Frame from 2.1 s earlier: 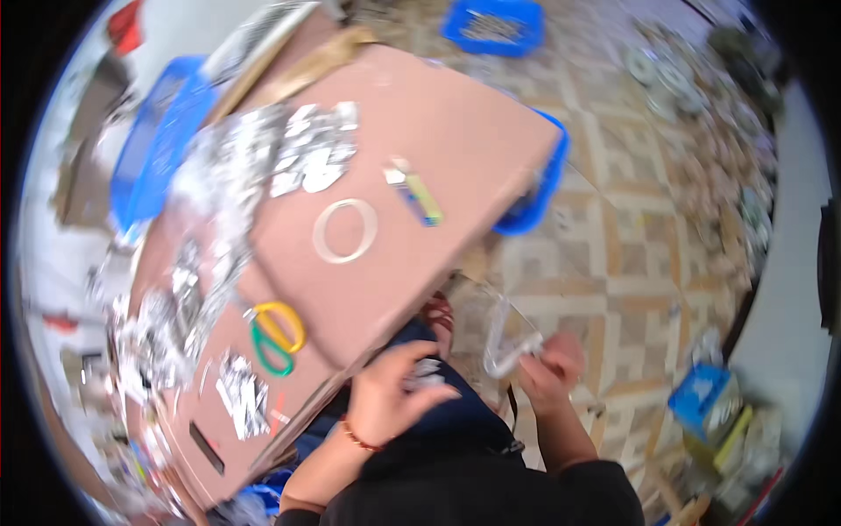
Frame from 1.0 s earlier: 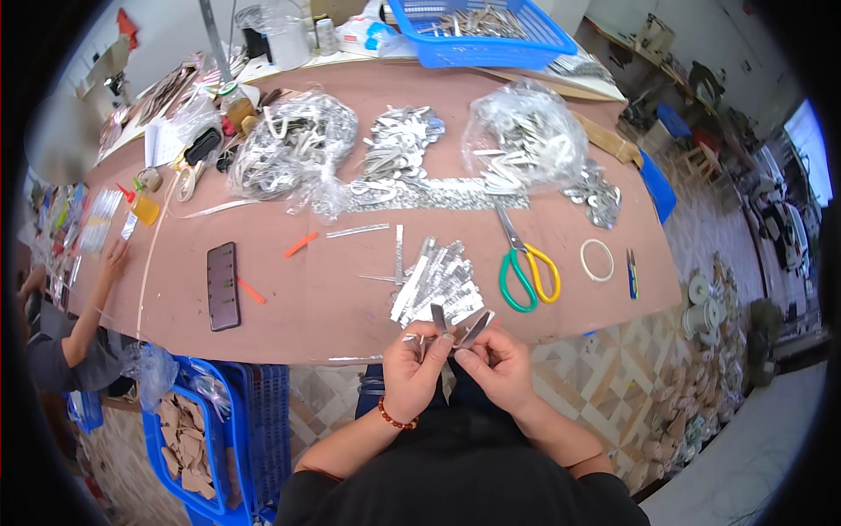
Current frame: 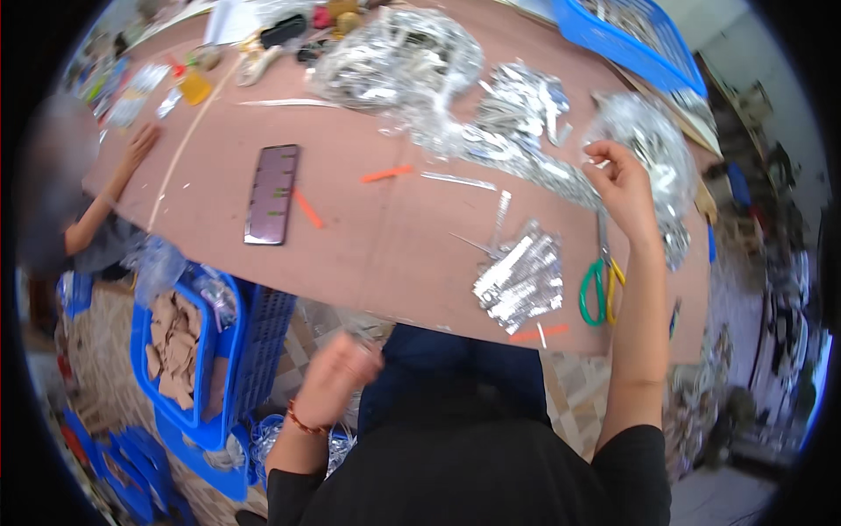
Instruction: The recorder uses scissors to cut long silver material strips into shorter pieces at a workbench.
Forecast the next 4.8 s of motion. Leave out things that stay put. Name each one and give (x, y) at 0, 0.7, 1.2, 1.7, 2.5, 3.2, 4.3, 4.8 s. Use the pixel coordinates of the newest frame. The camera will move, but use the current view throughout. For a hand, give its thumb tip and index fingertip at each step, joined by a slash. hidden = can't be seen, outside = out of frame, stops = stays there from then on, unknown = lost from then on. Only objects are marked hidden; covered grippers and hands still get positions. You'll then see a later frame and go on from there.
green and yellow scissors: (603, 270) (603, 270) (603, 270) (603, 270) (606, 272) (633, 310) (581, 383) (536, 407)
bundle of long silver strips: (360, 342) (509, 370) (482, 216) (479, 188) (502, 223) (511, 352) (518, 364) (508, 353)
short straight silver strip: (501, 220) (501, 220) (501, 220) (501, 220) (522, 242) hidden hidden hidden
left hand: (364, 351)/(368, 366) (507, 376)/(501, 379) (470, 224)/(474, 207) (464, 193)/(466, 178) (502, 243)/(501, 235) (501, 365)/(508, 373) (505, 381)/(511, 369) (500, 366)/(502, 366)
right hand: (588, 168)/(590, 154) (580, 388)/(580, 386) (620, 359)/(619, 355) (592, 359)/(590, 355) (610, 306)/(626, 301) (611, 324)/(619, 310) (527, 369)/(556, 358) (513, 448)/(528, 404)

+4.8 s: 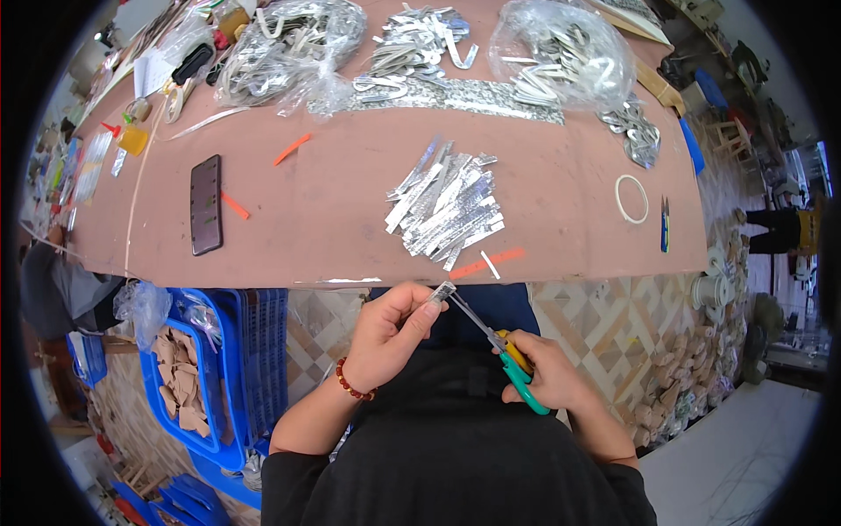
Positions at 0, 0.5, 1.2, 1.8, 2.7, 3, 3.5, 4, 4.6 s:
green and yellow scissors: (505, 351) (554, 359) (534, 347) (541, 346) (467, 311) (465, 320) (520, 363) (534, 350) (540, 347)
bundle of long silver strips: (442, 293) (485, 307) (475, 284) (476, 285) (421, 253) (390, 252) (466, 299) (473, 285) (473, 284)
left hand: (434, 309)/(441, 311) (438, 344)/(443, 335) (446, 303)/(443, 295) (446, 298)/(442, 293) (416, 265)/(418, 266) (391, 258)/(391, 254) (466, 311)/(460, 288) (444, 309)/(441, 307) (441, 302)/(437, 297)
right hand: (493, 404)/(503, 349) (537, 386)/(538, 375) (523, 367)/(521, 365) (532, 364)/(524, 366) (456, 348)/(474, 322) (457, 357)/(477, 344) (512, 406)/(522, 371) (522, 370)/(522, 370) (531, 360)/(524, 369)

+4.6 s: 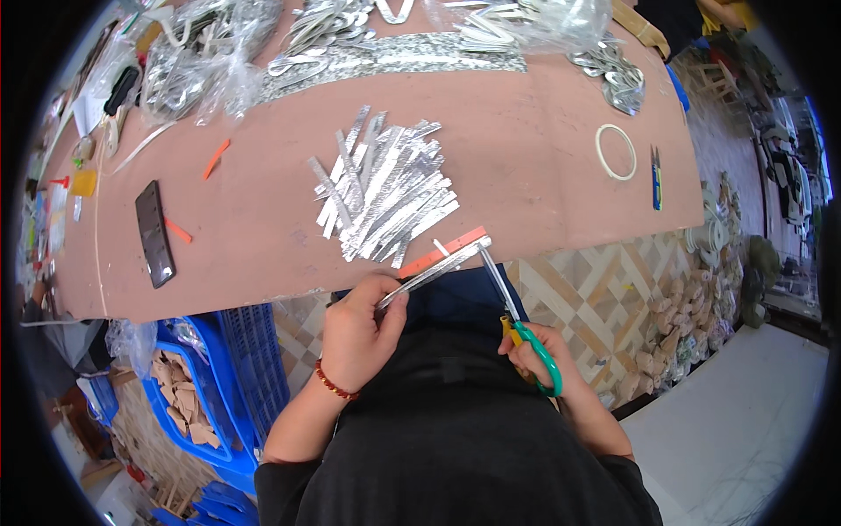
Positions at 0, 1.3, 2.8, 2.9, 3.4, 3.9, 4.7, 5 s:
green and yellow scissors: (520, 330) (456, 310) (498, 333) (497, 332) (507, 347) (519, 334) (519, 326) (525, 326)
bundle of long silver strips: (436, 270) (342, 189) (230, 428) (363, 305) (433, 294) (445, 280) (434, 273) (439, 272)
left hand: (400, 298)/(395, 293) (322, 237)/(332, 238) (226, 405)/(231, 395) (357, 326)/(360, 298) (436, 309)/(432, 263) (405, 321)/(409, 324) (400, 305)/(397, 298) (405, 298)/(400, 292)
right hand: (511, 347)/(505, 353) (451, 356)/(453, 311) (483, 393)/(496, 347) (490, 394)/(498, 345) (497, 390)/(516, 357) (508, 363)/(513, 359) (508, 351)/(511, 354) (513, 349)/(514, 353)

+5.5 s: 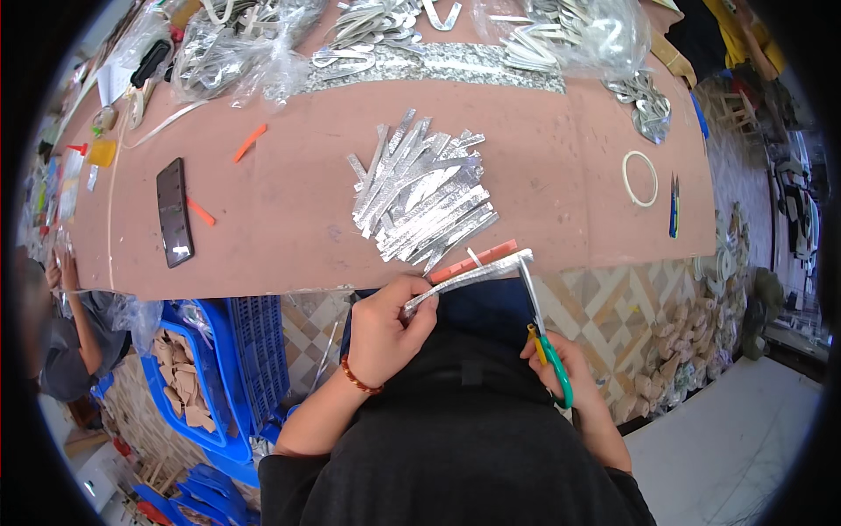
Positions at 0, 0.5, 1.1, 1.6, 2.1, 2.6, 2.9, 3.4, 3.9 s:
green and yellow scissors: (543, 339) (457, 303) (506, 340) (511, 348) (554, 360) (543, 339) (537, 335) (538, 338) (543, 340)
bundle of long silver strips: (467, 277) (394, 253) (419, 271) (449, 284) (482, 292) (473, 283) (465, 288) (466, 278) (473, 277)
left hand: (428, 300)/(425, 296) (399, 264)/(401, 264) (407, 286)/(425, 258) (441, 300)/(454, 254) (435, 323)/(442, 320) (424, 313)/(423, 320) (419, 308)/(422, 318) (422, 308)/(420, 303) (427, 301)/(423, 299)
right hand: (532, 361)/(529, 357) (445, 358)/(457, 303) (489, 390)/(507, 344) (495, 394)/(514, 350) (535, 398)/(540, 376) (531, 366)/(535, 368) (526, 363)/(531, 366) (527, 359)/(524, 365) (533, 358)/(527, 362)

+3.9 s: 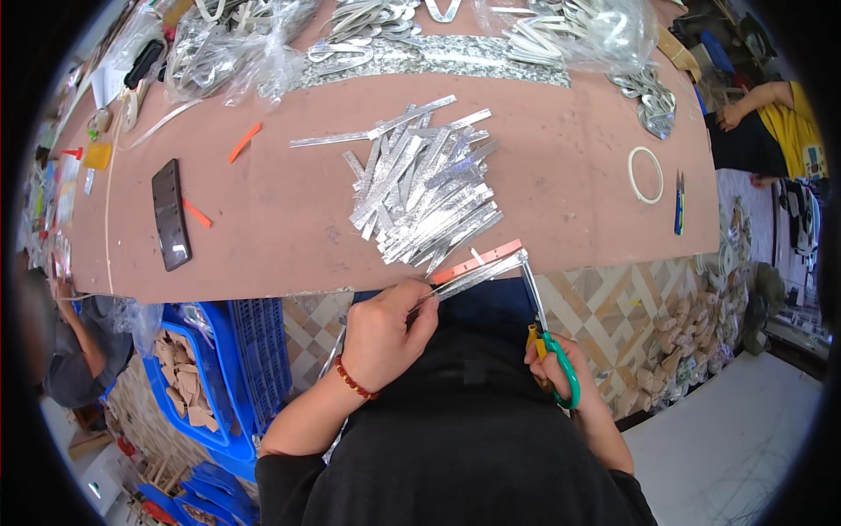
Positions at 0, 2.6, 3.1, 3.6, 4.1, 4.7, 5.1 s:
green and yellow scissors: (547, 339) (700, 130) (705, 204) (664, 223) (561, 300) (576, 275) (594, 294)
bundle of long silver strips: (476, 276) (363, 271) (512, 312) (527, 344) (611, 165) (637, 180) (560, 218)
left hand: (429, 302)/(425, 299) (87, 429)/(89, 424) (289, 413)/(278, 391) (606, 295)/(603, 307) (609, 192)/(598, 208) (650, 223)/(633, 236) (583, 150)/(585, 169)
right hand: (537, 359)/(531, 362) (666, 140)/(680, 135) (661, 224)/(678, 211) (624, 269)/(651, 221) (505, 310)/(529, 299) (524, 281)/(544, 269) (538, 306)/(565, 295)

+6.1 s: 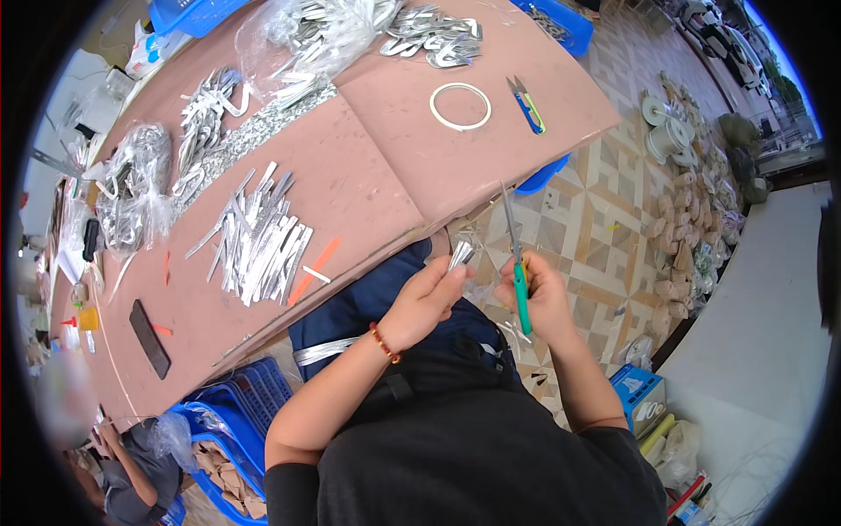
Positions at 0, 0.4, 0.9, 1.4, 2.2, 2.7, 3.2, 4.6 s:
green and yellow scissors: (519, 267) (484, 263) (456, 265) (437, 267) (428, 230) (448, 302) (444, 334) (445, 308)
bundle of long silver strips: (460, 256) (431, 288) (397, 302) (392, 318) (351, 341) (356, 295) (345, 303) (342, 291)
left hand: (460, 273)/(470, 278) (421, 300)/(434, 310) (395, 302)/(410, 308) (391, 325)/(405, 330) (296, 405)/(295, 387) (358, 310)/(373, 321) (343, 319)/(360, 327) (312, 323)/(308, 322)
right hand: (492, 293)/(505, 271) (444, 292)/(460, 270) (412, 299)/(428, 272) (401, 308)/(411, 284) (394, 273)/(406, 249) (438, 350)/(440, 305) (451, 373)/(454, 338) (444, 335)/(439, 336)

